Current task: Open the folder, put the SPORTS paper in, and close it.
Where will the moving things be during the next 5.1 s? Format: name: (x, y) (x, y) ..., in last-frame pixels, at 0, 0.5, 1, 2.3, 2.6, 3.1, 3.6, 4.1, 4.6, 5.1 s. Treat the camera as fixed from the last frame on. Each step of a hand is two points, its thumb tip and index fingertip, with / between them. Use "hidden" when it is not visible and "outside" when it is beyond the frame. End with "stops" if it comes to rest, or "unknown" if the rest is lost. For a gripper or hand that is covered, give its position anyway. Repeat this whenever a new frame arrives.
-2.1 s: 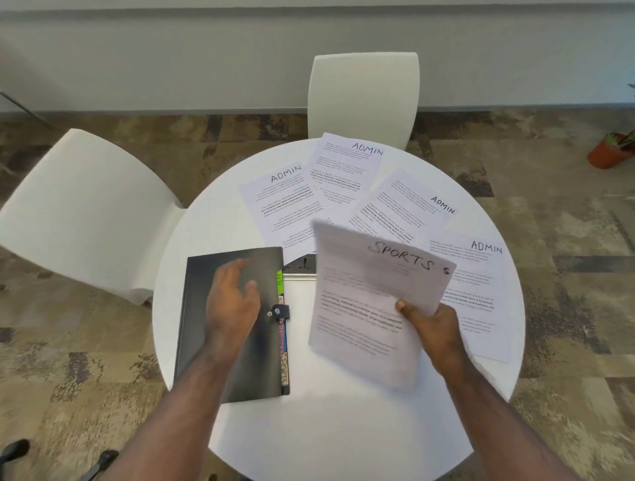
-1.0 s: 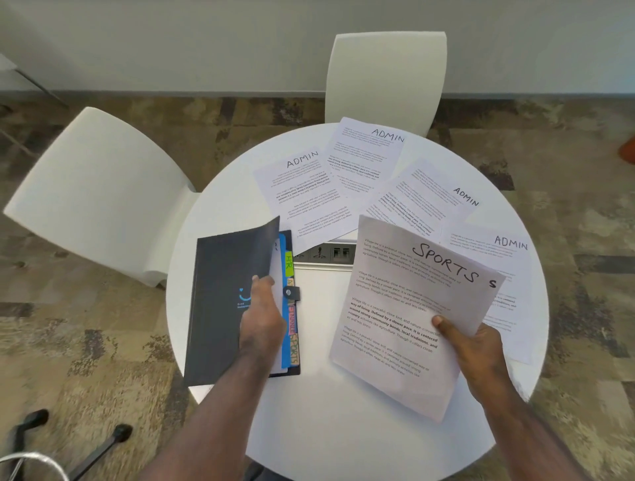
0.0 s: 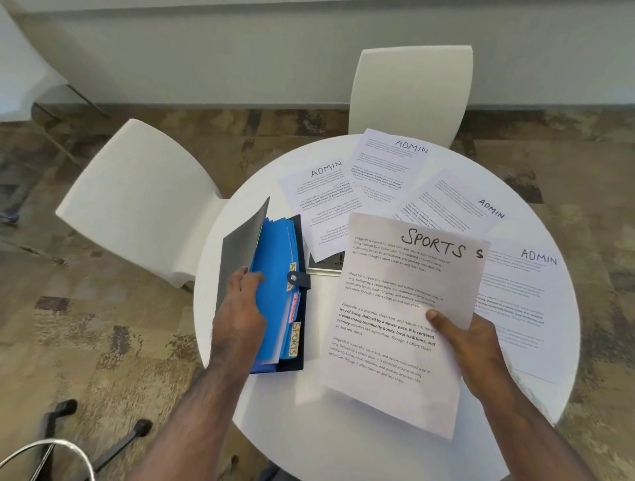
black expanding folder: (260, 292) (255, 287) (260, 282) (258, 283) (257, 287) (257, 291) (251, 287) (249, 281) (265, 290) (268, 290)
paper labeled SPORTS: (405, 320) (405, 321) (405, 322) (408, 323) (395, 317) (355, 312) (314, 280) (282, 293) (283, 282) (287, 287)
left hand: (244, 313)/(260, 285) (284, 313)/(241, 277) (238, 312)/(258, 285) (273, 311)/(245, 277) (259, 315)/(252, 277) (256, 323)/(269, 287) (241, 320)/(261, 305) (236, 321)/(256, 301) (256, 318)/(271, 289) (267, 314)/(278, 301)
right hand: (430, 312)/(435, 308) (429, 314)/(433, 310) (429, 315)/(432, 309) (432, 315)/(434, 310) (424, 304)/(424, 293) (381, 288)/(380, 281) (344, 257)/(343, 254) (303, 272)/(297, 268) (283, 273)/(290, 264) (291, 270)/(298, 269)

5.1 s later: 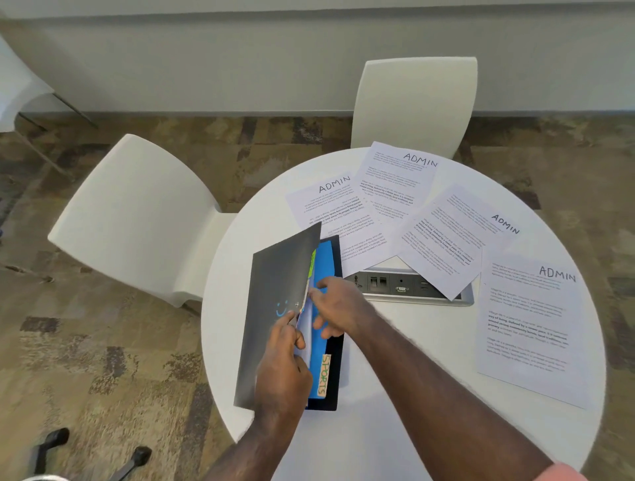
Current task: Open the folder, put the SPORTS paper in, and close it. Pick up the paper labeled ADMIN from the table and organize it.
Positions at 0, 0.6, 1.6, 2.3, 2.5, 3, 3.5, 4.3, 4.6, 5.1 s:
black expanding folder: (288, 322) (293, 336) (300, 315) stops
paper labeled ADMIN: (532, 326) (532, 326) (547, 327) (545, 329) (555, 328) (567, 309) (488, 318) (463, 306) (444, 275) (401, 217)
paper labeled ADMIN: (455, 240) (455, 240) (466, 241) (459, 241) (460, 242) (461, 305) (434, 304) (459, 302) (450, 269) (406, 210)
left hand: (289, 350)/(300, 336) (336, 379)/(341, 345) (430, 290)/(439, 272) (437, 292)/(440, 282) (441, 295)/(445, 289) (475, 403)/(471, 380) (408, 326)/(404, 316) (413, 306)/(421, 297) (383, 249)/(388, 251) (329, 243)/(297, 214)
right hand: (311, 299)/(317, 297) (434, 329)/(432, 319) (560, 389)/(598, 401) (592, 391)/(599, 393) (615, 392)/(611, 395) (603, 376)/(611, 373) (505, 376)/(514, 369) (517, 338)/(503, 332) (472, 305)/(465, 294) (422, 239)/(422, 235)

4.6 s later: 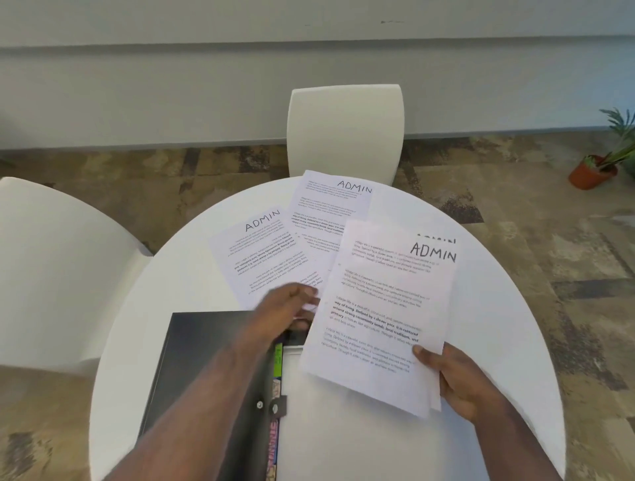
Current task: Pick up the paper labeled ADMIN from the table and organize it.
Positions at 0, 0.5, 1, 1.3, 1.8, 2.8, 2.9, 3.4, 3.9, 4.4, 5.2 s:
paper labeled ADMIN: (383, 315) (331, 247) (301, 254) (296, 255) (310, 248) (392, 286) (392, 285) (394, 288) (394, 289) (419, 308) (570, 448)
paper labeled ADMIN: (389, 307) (339, 244) (306, 251) (302, 252) (315, 244) (397, 282) (397, 281) (399, 284) (400, 285) (426, 303) (566, 426)
paper labeled ADMIN: (268, 262) (261, 262) (255, 265) (255, 266) (272, 259) (324, 248) (325, 250) (328, 251) (330, 249) (328, 242) (378, 463)
paper labeled ADMIN: (327, 213) (327, 213) (327, 213) (327, 213) (327, 213) (327, 213) (327, 213) (324, 202) (323, 199) (315, 218) (382, 434)
left hand: (309, 295)/(315, 297) (258, 287)/(221, 256) (259, 285)/(228, 257) (259, 284)/(230, 254) (254, 258)/(251, 232) (302, 240)/(304, 224) (304, 242)/(302, 225) (309, 242)/(300, 222) (307, 243)/(300, 235) (309, 240)/(304, 245) (349, 445)/(344, 440)
right hand: (414, 350)/(407, 336) (358, 275)/(358, 270) (337, 263)/(349, 245) (341, 262)/(347, 248) (356, 256)/(357, 251) (426, 310)/(423, 302) (426, 310)/(423, 302) (429, 313)/(426, 304) (430, 316)/(426, 306) (455, 345)/(452, 333) outside

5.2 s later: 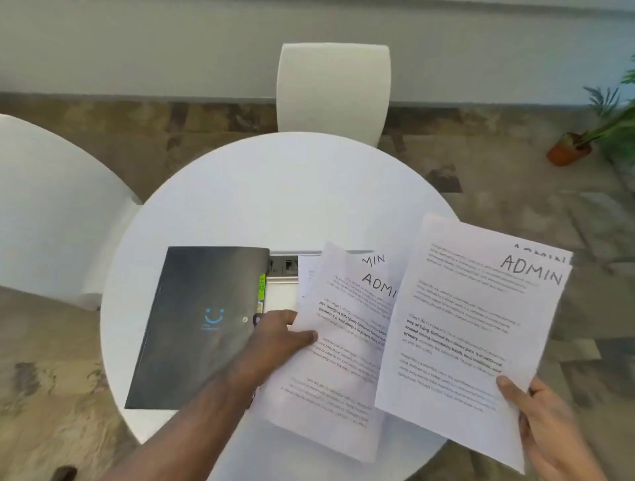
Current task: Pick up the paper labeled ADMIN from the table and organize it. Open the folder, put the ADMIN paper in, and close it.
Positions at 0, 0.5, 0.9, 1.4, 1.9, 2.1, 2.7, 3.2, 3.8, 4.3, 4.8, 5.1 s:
paper labeled ADMIN: (473, 335) (366, 401) (357, 396) (355, 383) (354, 385) (355, 365) (377, 325) (381, 320) (403, 322) (377, 364) (386, 370) (377, 363)
paper labeled ADMIN: (478, 327) (370, 391) (362, 388) (360, 376) (356, 375) (360, 355) hidden hidden hidden hidden hidden hidden
paper labeled ADMIN: (335, 352) (305, 400) (320, 394) (324, 371) (329, 366) hidden hidden hidden hidden hidden hidden hidden
paper labeled ADMIN: (337, 322) (348, 345) (351, 350) (347, 349) (347, 358) (352, 342) hidden hidden hidden hidden hidden hidden
left hand: (314, 336)/(310, 333) (298, 382)/(301, 382) (299, 376)/(296, 378) (312, 359)/(307, 365) (305, 393)/(316, 372) (307, 348)/(310, 329) (325, 318)/(329, 305) (340, 309)/(336, 302) (240, 301)/(233, 292) (256, 345)/(222, 315) (221, 338)/(233, 315) (202, 319)/(204, 306)
right hand: (496, 385)/(487, 367) (404, 426)/(403, 414) (393, 417)/(395, 409) (386, 414)/(391, 404) (386, 390)/(382, 375) (391, 368)/(392, 350) (404, 336)/(415, 313) (408, 336)/(415, 317) (425, 328)/(430, 321) (399, 360)/(404, 353) (409, 363)/(415, 355) (399, 356)/(403, 347)

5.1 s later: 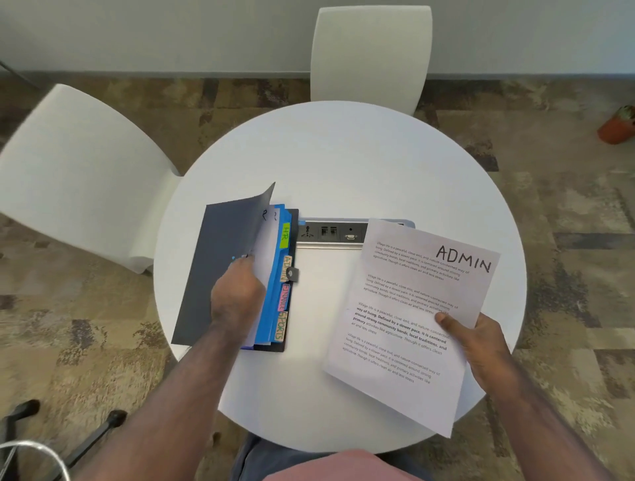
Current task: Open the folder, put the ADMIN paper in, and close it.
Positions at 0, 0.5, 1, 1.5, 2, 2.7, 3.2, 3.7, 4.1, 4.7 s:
black expanding folder: (237, 274) (231, 266) (235, 264) (229, 263) (247, 268) (253, 268) (260, 274) (284, 279) (298, 283) (299, 284)
paper labeled ADMIN: (413, 321) (404, 313) (359, 290) (300, 261) (276, 269) hidden hidden hidden hidden hidden
left hand: (248, 272)/(249, 262) (269, 289)/(228, 249) (241, 282)/(236, 246) (242, 282)/(244, 245) (257, 279)/(257, 248) (288, 289)/(289, 255) (295, 297)/(287, 270) (303, 328)/(304, 285) (303, 329)/(316, 291) (305, 329)/(316, 292)
right hand: (436, 315)/(439, 307) (427, 308)/(430, 300) (384, 277)/(384, 265) (325, 248)/(322, 242) (270, 250)/(276, 246) (308, 252)/(316, 250) (318, 272)/(318, 259) (341, 274)/(339, 266) (341, 285)/(338, 276) (344, 286)/(337, 274)

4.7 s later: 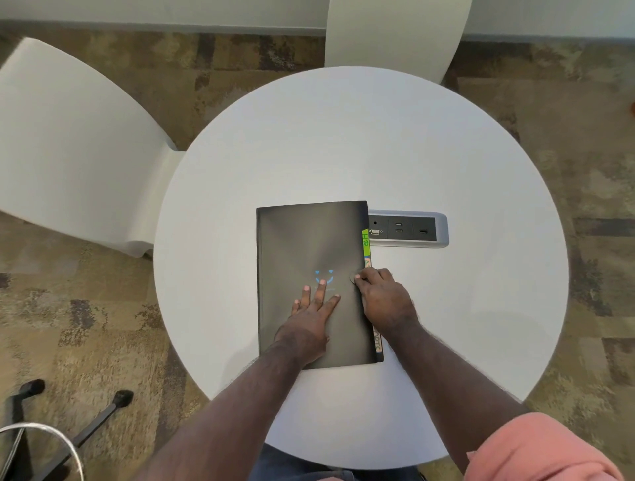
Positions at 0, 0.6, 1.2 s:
black expanding folder: (316, 284) (317, 288) (363, 266)
left hand: (323, 333)/(335, 292) (272, 316)/(273, 306) (307, 291)/(309, 275)
right hand: (368, 289)/(360, 274) (365, 312)/(378, 287) (414, 290)/(411, 284)

